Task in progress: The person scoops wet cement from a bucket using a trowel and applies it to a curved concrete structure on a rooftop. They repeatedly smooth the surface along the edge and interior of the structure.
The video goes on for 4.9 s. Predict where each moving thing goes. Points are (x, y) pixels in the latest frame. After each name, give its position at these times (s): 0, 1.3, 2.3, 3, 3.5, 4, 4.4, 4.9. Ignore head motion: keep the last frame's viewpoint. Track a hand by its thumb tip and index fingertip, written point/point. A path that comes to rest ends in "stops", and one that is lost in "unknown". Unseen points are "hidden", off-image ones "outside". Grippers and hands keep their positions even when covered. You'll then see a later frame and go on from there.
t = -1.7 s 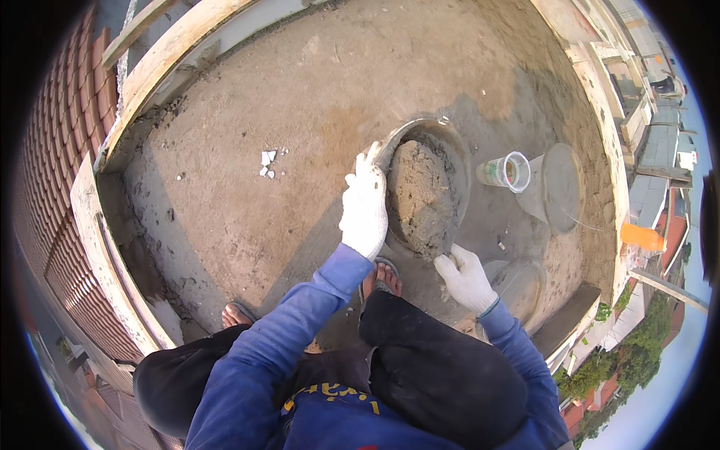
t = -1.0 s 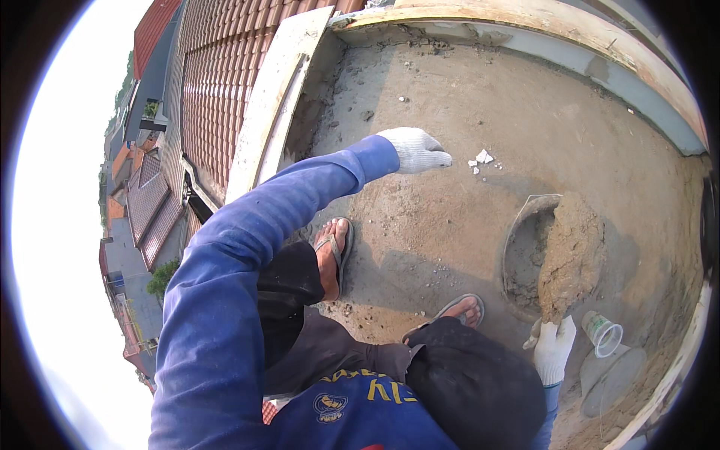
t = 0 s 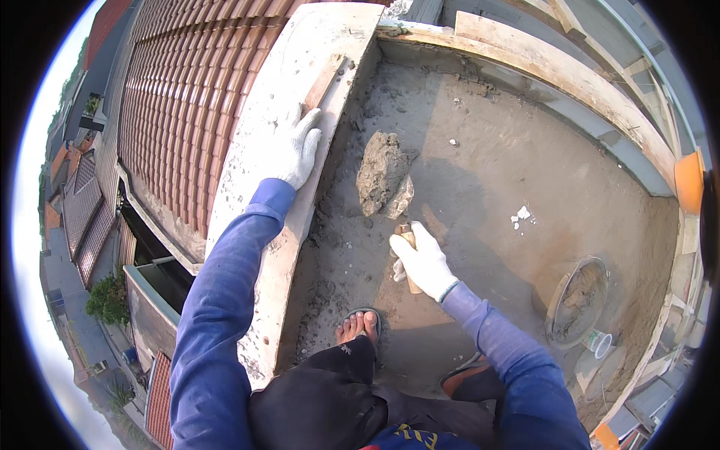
steel trowel with wooden handle: (396, 205) (349, 131) (379, 132) (322, 222) (328, 209) (344, 179) (328, 201) (429, 171)
right hand: (394, 240)/(400, 233) (346, 161)/(363, 158) (384, 142)/(399, 143) (325, 262)/(341, 252) (334, 248)/(352, 234) (346, 213)/(367, 206) (329, 226)/(348, 222) (439, 194)/(439, 199)

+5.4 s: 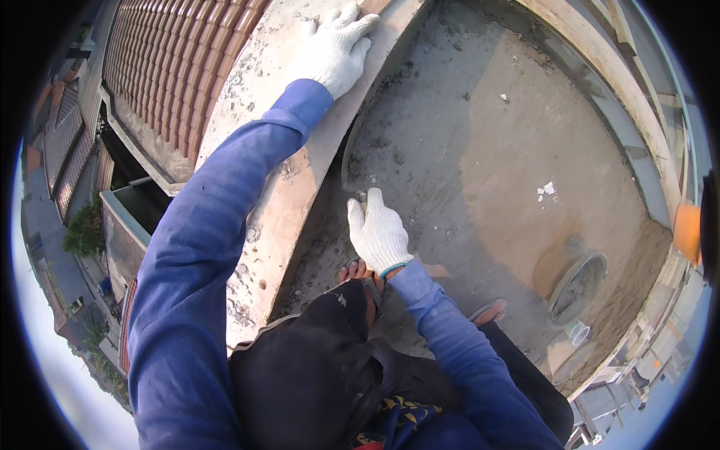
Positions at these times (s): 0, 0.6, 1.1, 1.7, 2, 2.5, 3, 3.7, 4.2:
steel trowel with wooden handle: (347, 174) (338, 250) (612, 318) (600, 271) (567, 304) (547, 319) (561, 315) (543, 318) (552, 308)
cement-coated mortar bucket: (574, 288) (574, 288) (574, 288) (574, 288) (573, 287) (579, 306) (576, 295) (570, 304) (569, 288)
left hand: (368, 35)/(367, 9) (355, 38)/(363, 14) (346, 35)/(338, 18) (589, 227)/(573, 207) (577, 233)/(561, 230) (576, 270)/(577, 260) (568, 248)/(559, 242) (560, 280)/(569, 268) (562, 248)/(555, 238)
right hand: (353, 203)/(369, 203) (373, 288)/(383, 275) (582, 346)/(586, 337) (594, 298)/(598, 295) (561, 339)/(568, 337) (544, 337)/(536, 348) (559, 345)/(565, 346) (538, 334)/(538, 337) (541, 332)/(539, 327)

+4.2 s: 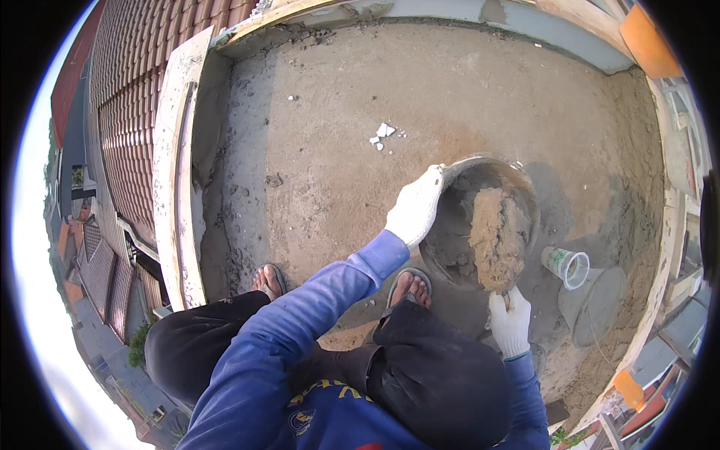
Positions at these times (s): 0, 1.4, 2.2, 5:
steel trowel with wooden handle: (499, 259) (281, 187) (213, 142) (240, 156)
left hand: (440, 179)/(442, 175) (202, 235)/(187, 193) (193, 232)/(180, 196) unknown
right hand: (494, 296)/(493, 291) (302, 212)/(310, 196) (223, 138)/(226, 125) (249, 136)/(248, 127)

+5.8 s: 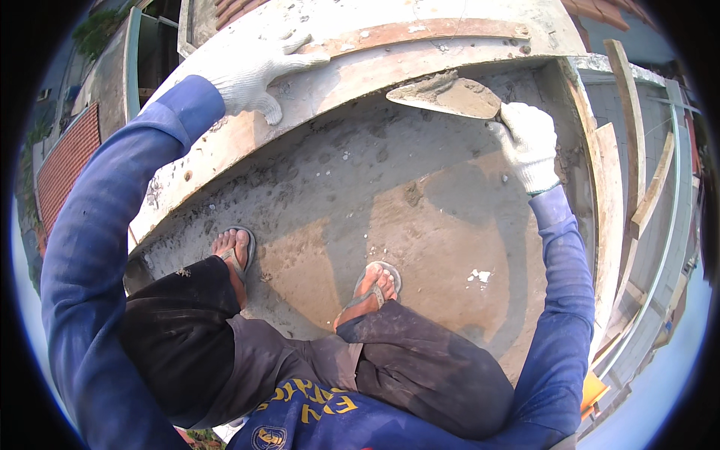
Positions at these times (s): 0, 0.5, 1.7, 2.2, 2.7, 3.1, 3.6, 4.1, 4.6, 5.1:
steel trowel with wooden handle: (461, 99) (457, 79) (351, 175) (524, 392) (460, 394) (475, 356) (560, 267) (493, 271) (468, 291) (497, 268)
cement-coated mortar bucket: hidden hidden hidden (450, 367) (441, 370) (475, 305) (473, 222) (490, 247) (499, 271) (491, 250)
left hand: (264, 112)/(323, 53) (264, 115)/(320, 53) (254, 117)/(311, 56) (304, 101)/(353, 68) (452, 364)/(447, 338) (483, 262)/(473, 253) (471, 152)/(460, 156) (509, 197)/(499, 185) (516, 231)/(511, 219) (490, 189)/(482, 186)
right hand: (487, 127)/(495, 112) (488, 99)/(497, 90) (386, 213)/(401, 202) (501, 402)/(502, 404) (454, 389)/(452, 383) (500, 351)/(495, 341) (530, 303)/(537, 302) (497, 318)/(508, 315) (464, 315)/(468, 319) (491, 320)/(501, 319)

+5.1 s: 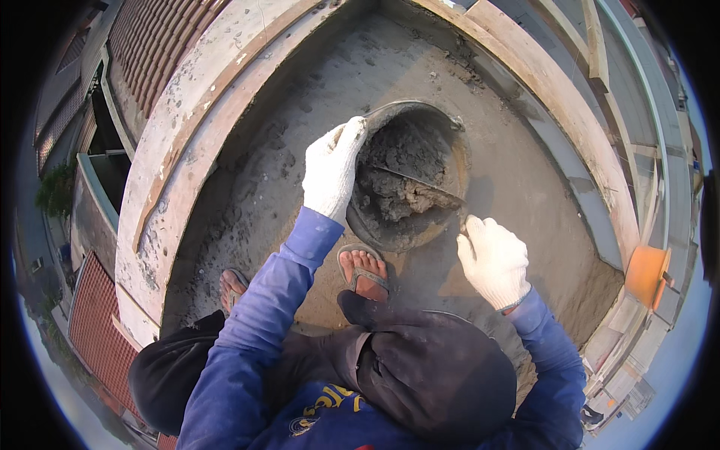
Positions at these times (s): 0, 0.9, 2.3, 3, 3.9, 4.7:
steel trowel with wooden handle: (433, 189) (436, 217) (243, 154) (248, 176) (271, 162) (230, 169)
cement-coated mortar bucket: (407, 175) (416, 180) (379, 197) stops
left hand: (358, 126)/(363, 128) (376, 146)/(377, 139) (339, 211)/(340, 201) stops
right hand: (461, 243)/(472, 236) (454, 240)/(467, 228) (270, 149)/(288, 133) (273, 165)/(281, 150) (294, 152)/(298, 140) (261, 165)/(268, 151)

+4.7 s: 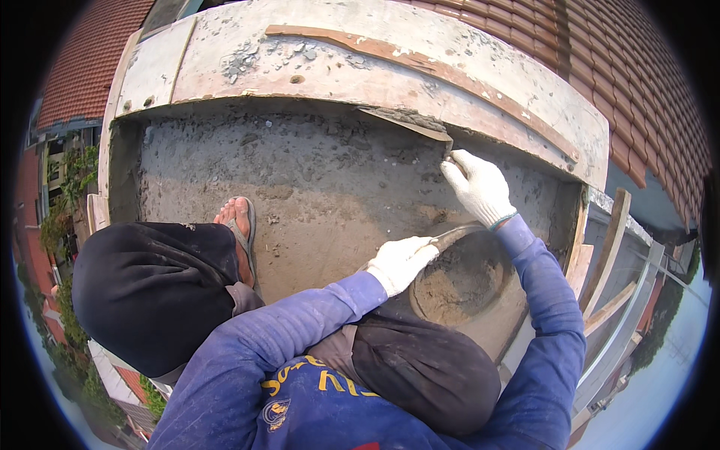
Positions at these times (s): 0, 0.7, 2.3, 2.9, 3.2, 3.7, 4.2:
steel trowel with wooden handle: (422, 129) (456, 143) (399, 123) (465, 137) (428, 138) (439, 136) (377, 125)
right hand: (445, 167)/(453, 164) (475, 172)/(480, 169) (420, 154)/(432, 155) (483, 179)/(491, 176) (448, 165)/(461, 166) (462, 173)/(474, 171) (399, 157)/(412, 158)

